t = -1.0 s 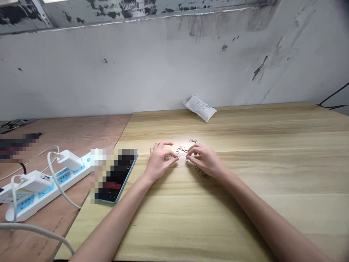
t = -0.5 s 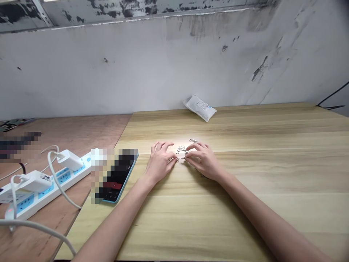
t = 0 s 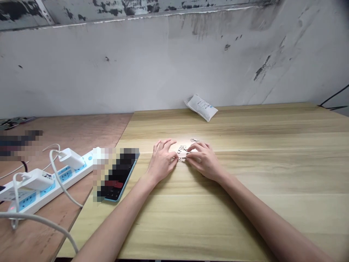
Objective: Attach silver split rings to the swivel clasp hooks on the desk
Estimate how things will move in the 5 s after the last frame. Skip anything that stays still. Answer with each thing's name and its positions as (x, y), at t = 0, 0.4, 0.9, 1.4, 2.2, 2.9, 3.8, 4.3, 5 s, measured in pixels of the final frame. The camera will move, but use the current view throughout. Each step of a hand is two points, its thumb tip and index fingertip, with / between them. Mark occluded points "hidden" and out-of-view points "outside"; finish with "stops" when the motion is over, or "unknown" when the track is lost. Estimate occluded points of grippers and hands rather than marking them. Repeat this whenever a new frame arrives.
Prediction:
silver swivel clasp hook: (183, 159) (183, 160) (183, 159) (182, 159) (182, 158) (182, 151) (185, 158) stops
left hand: (177, 157)/(177, 161) (177, 157)/(177, 161) (177, 156)/(178, 161) (177, 156)/(178, 160) (177, 157)/(178, 159) (180, 153)/(181, 154) (181, 161)/(182, 163) (179, 157)/(177, 162) (180, 157)/(181, 160)

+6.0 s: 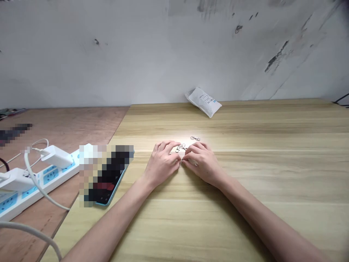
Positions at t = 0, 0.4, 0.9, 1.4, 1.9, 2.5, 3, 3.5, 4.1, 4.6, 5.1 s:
silver swivel clasp hook: (182, 161) (182, 159) (182, 159) (182, 159) (183, 159) (183, 159) (182, 160) (181, 160) (184, 152) (185, 152) (187, 153)
silver split ring: (180, 161) (179, 159) (179, 160) (180, 160) (180, 160) (180, 160) (180, 160) (178, 160) (181, 152) stops
left hand: (179, 159)/(180, 162) (178, 158)/(178, 162) (178, 159)/(179, 163) (178, 159)/(178, 163) (179, 160)/(179, 163) (179, 160)/(179, 163) (179, 160)/(179, 163) (177, 159)/(177, 162) (179, 152)/(177, 153) (178, 153)/(179, 156) (173, 156)/(174, 153)

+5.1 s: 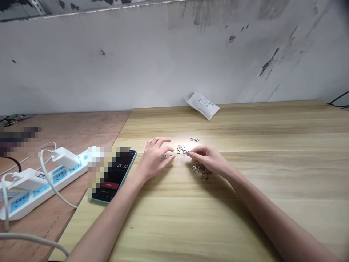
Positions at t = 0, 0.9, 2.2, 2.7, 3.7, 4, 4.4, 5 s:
silver swivel clasp hook: hidden (188, 164) (185, 164) (183, 158) stops
left hand: (174, 156)/(174, 153) (176, 155)/(178, 156) (177, 156)/(182, 157) (177, 157)/(180, 157) (178, 159)/(178, 161) stops
right hand: (187, 154)/(187, 161) (197, 163)/(196, 167) (189, 164)/(192, 169) (185, 159)/(184, 161) (185, 157)/(185, 160) (186, 156)/(185, 160) (186, 157)/(185, 161) (187, 157)/(185, 163)

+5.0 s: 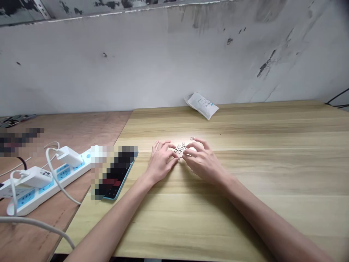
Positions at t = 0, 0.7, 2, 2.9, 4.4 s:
silver swivel clasp hook: (182, 159) (184, 150) (191, 153) hidden hidden
silver split ring: (179, 159) (181, 150) (187, 150) hidden hidden
silver swivel clasp hook: hidden hidden hidden (186, 164) (183, 149)
left hand: (178, 158)/(178, 161) (180, 150)/(178, 152) (162, 149)/(163, 148) (160, 147)/(162, 149) (179, 155)/(177, 156)
right hand: (188, 155)/(186, 161) (184, 152)/(186, 158) (194, 164)/(193, 164) (191, 160)/(189, 162) (184, 149)/(182, 152)

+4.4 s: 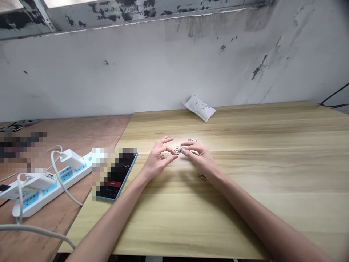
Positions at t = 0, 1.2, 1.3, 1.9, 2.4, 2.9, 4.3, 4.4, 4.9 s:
silver swivel clasp hook: (181, 150) (176, 155) (175, 153) (178, 157) (192, 153) (191, 151) hidden hidden hidden
silver split ring: (177, 154) (175, 155) (172, 154) (176, 157) (189, 148) (189, 148) hidden hidden hidden
silver swivel clasp hook: hidden hidden hidden hidden hidden (199, 164) (191, 161) stops
silver split ring: hidden hidden hidden hidden hidden hidden (173, 136) (173, 136) (170, 145)
left hand: (177, 156)/(175, 157) (177, 156)/(174, 156) (177, 155)/(175, 153) (176, 156)/(177, 159) (167, 159)/(167, 159) (168, 160)/(167, 162) (166, 137)/(167, 136) (171, 137)/(172, 135) (169, 145)/(171, 146)
right hand: (182, 150)/(180, 153) (177, 158)/(171, 160) (176, 158)/(171, 159) (180, 157)/(180, 169) (195, 156)/(198, 162) (206, 166)/(207, 170) (195, 159)/(195, 161) stops

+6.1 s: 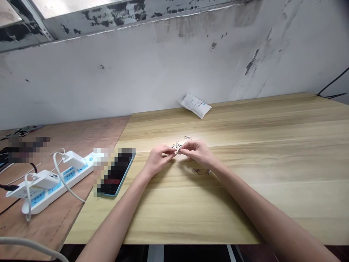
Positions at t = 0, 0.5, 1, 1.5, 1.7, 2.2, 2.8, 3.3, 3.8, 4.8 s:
left hand: (175, 154)/(178, 152) (173, 155)/(174, 156) (175, 157)/(175, 158) (175, 157)/(175, 157) (175, 157)/(176, 157) (175, 154)/(174, 153) (176, 151)/(175, 151) (177, 153)/(176, 149) (172, 152)/(172, 152) (159, 156)/(159, 158)
right hand: (179, 151)/(180, 153) (178, 151)/(179, 153) (178, 154)/(177, 155) (177, 154)/(177, 156) (177, 153)/(176, 154) (178, 151)/(176, 149) (174, 152)/(177, 160) (174, 154)/(171, 160) (175, 153)/(176, 161) (202, 159)/(198, 158)

